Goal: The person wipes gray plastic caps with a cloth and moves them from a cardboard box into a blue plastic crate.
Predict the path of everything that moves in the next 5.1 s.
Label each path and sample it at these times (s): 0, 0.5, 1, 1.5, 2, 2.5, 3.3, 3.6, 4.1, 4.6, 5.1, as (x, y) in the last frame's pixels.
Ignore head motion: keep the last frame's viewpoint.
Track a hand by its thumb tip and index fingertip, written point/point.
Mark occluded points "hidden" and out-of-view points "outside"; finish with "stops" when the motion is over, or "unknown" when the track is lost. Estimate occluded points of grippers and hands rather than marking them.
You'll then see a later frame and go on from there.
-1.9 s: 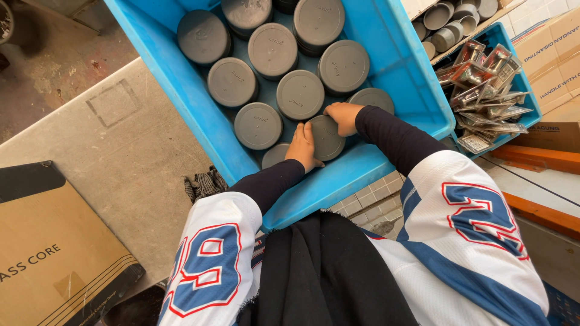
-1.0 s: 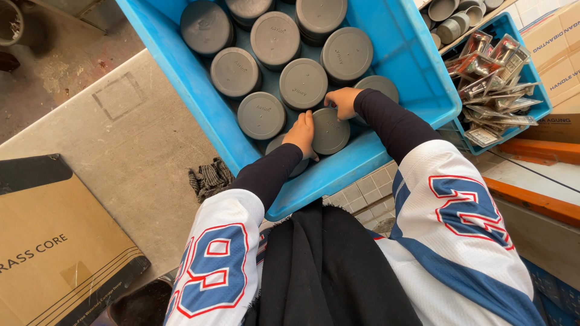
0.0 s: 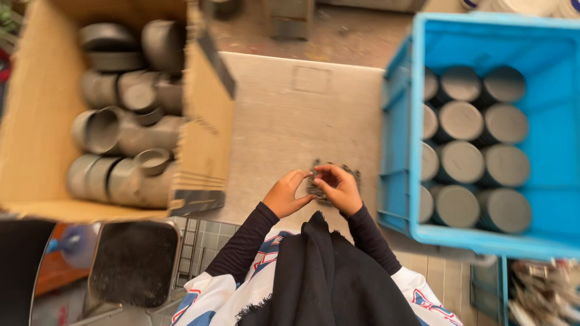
gray plastic cap: (163, 44) (163, 44) (162, 41) (132, 40) (134, 47) (248, 65) (289, 180) (291, 178) (290, 177) (286, 183) (290, 179)
dark checkered cloth: (333, 183) (333, 183) (333, 183) (333, 183) (333, 183) (333, 183) (333, 183) (334, 178) (294, 176) (294, 170) (315, 177)
left hand: (315, 200)/(313, 180) (181, 158)/(159, 123) (170, 61)/(140, 44) (109, 39)/(112, 38) (139, 82)/(105, 35) (252, 109)/(228, 48) (291, 206)/(281, 163) (291, 206)/(280, 162) (292, 201)/(282, 160) (294, 197)/(282, 165) (294, 201)/(281, 163)
right hand: (313, 185)/(315, 172) (202, 115)/(210, 86) (162, 57)/(119, 19) (131, 80)/outside (126, 80)/outside (246, 105)/(247, 36) (285, 205)/(293, 159) (306, 194)/(305, 166) (286, 198)/(277, 175) (278, 170)/(273, 153) (307, 186)/(299, 172)

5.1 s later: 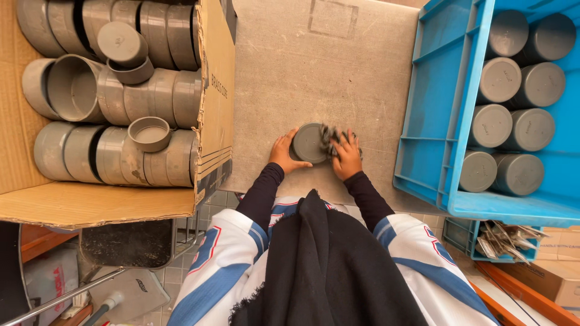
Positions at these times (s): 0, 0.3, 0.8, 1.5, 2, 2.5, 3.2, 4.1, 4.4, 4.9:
gray plastic cap: (311, 143) (312, 142) (311, 137) (318, 133) (319, 134) (321, 134) (327, 137) (331, 142) (328, 132) (325, 128)
dark checkered cloth: (336, 140) (310, 134) (315, 120) (334, 136) (309, 120) (305, 123) (343, 128) (337, 133) (353, 124) (358, 121)
left hand: (319, 170)/(303, 126) (314, 162)/(301, 130) (325, 158)/(307, 120) (324, 160)/(308, 117) (328, 158)/(307, 121) (323, 153)/(307, 125) (328, 163)/(324, 123) (339, 166)/(324, 140) (315, 145)/(316, 134) (303, 140)/(307, 132)
right hand: (332, 154)/(324, 137) (286, 145)/(278, 131) (307, 111)/(310, 106) (335, 134)/(335, 123) (293, 122)/(293, 114) (292, 125)/(290, 118) (346, 121)/(348, 111) (336, 133)/(338, 122) (358, 120)/(352, 118) (347, 126)/(358, 117)

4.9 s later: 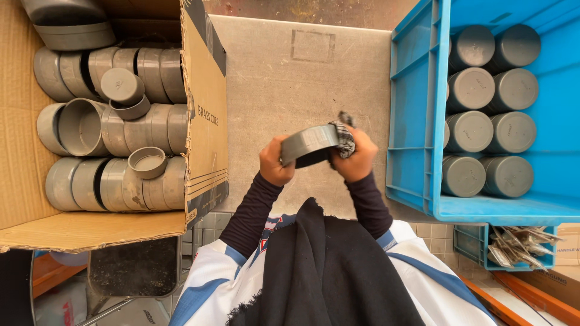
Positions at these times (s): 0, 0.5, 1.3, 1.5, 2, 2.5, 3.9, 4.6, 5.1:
dark checkered cloth: (343, 137) (338, 140) (316, 154) (340, 124) (338, 118) (310, 139) (328, 132) (319, 112) (323, 145)
left hand: (291, 157)/(293, 150) (299, 156)/(300, 146) (289, 150)/(289, 136) (302, 161)/(292, 147) (317, 159)/(298, 135) (315, 155)/(306, 141) (309, 143)/(302, 137) (305, 143)/(296, 137) (313, 158)/(296, 134)
right hand: (329, 141)/(338, 132) (335, 135)/(333, 129) (309, 141)/(309, 140) (333, 130)/(335, 129) (329, 119)/(328, 125) (312, 139)/(314, 134) (329, 133)/(338, 116) (313, 129)/(314, 115) (315, 137)/(320, 130)

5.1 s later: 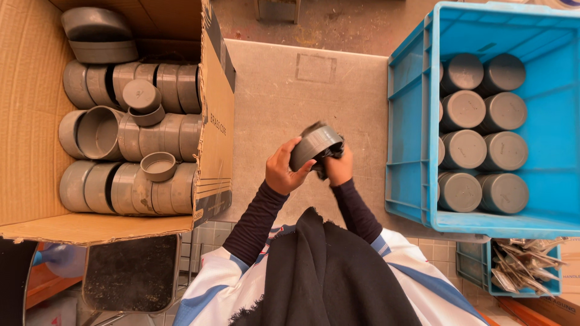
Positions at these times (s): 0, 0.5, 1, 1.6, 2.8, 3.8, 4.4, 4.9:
gray plastic cap: (316, 148) (315, 156) (319, 148) (319, 138) (312, 138) (307, 154) (311, 144) (300, 148)
dark checkered cloth: (326, 156) (333, 132) (338, 139) (341, 142) (301, 135) (323, 132) (292, 144) (282, 146)
left hand: (318, 165)/(302, 143) (322, 170)/(299, 154) (317, 169)/(301, 150) (315, 168)/(291, 134) (290, 139)/(290, 129) (279, 132)/(297, 135) (275, 135)/(290, 136) (272, 135)/(281, 133)
right hand: (319, 148)/(324, 142) (335, 146)/(334, 143) (330, 140)/(335, 136) (334, 131)/(336, 127) (287, 159)/(293, 135) (311, 147)/(311, 138) (282, 170)/(279, 153) (272, 172)/(278, 163)

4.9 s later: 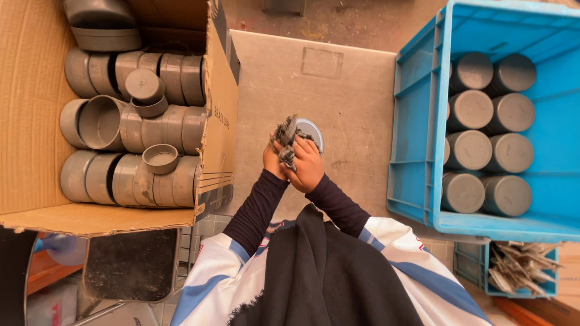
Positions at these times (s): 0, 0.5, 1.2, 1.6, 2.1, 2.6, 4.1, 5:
gray plastic cap: (302, 141) (314, 151) (318, 161) (303, 151) (312, 159) (368, 159) (464, 52) (463, 54)
dark checkered cloth: (289, 139) (313, 121) (320, 129) (324, 155) (335, 163) stops
left hand: (274, 127)/(283, 125) (292, 134)/(305, 137) (311, 144)/(323, 146) (280, 146)/(298, 141) (285, 144)/(292, 141) (362, 204)/(356, 133) (443, 57)/(456, 28) (469, 35)/(477, 21)
right hand: (273, 165)/(279, 156) (300, 143)/(293, 121) (320, 132)/(312, 140) (312, 177)/(323, 179) (327, 202)/(343, 144) (362, 197)/(405, 140) (447, 60)/(498, 30) (438, 62)/(496, 25)

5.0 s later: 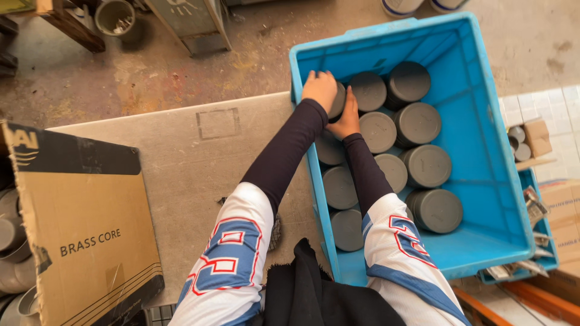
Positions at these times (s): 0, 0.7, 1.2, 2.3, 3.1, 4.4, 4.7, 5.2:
gray plastic cap: outside outside outside outside outside (204, 195) (204, 233) (234, 225)
dark checkered cloth: (275, 232) (275, 232) (275, 232) (275, 232) (275, 232) (275, 232) (275, 232) (282, 202)
left hand: (330, 80)/(333, 64) (253, 181)/(233, 160) (132, 288)/(93, 266) outside outside (210, 236)/(182, 186) (210, 267)/(185, 225) (236, 253)/(218, 211)
right hand: (307, 117)/(350, 66) (315, 114)/(356, 87) (155, 221)/(148, 185) outside outside (203, 228)/(211, 174) (203, 266)/(212, 216) (258, 232)/(253, 212)

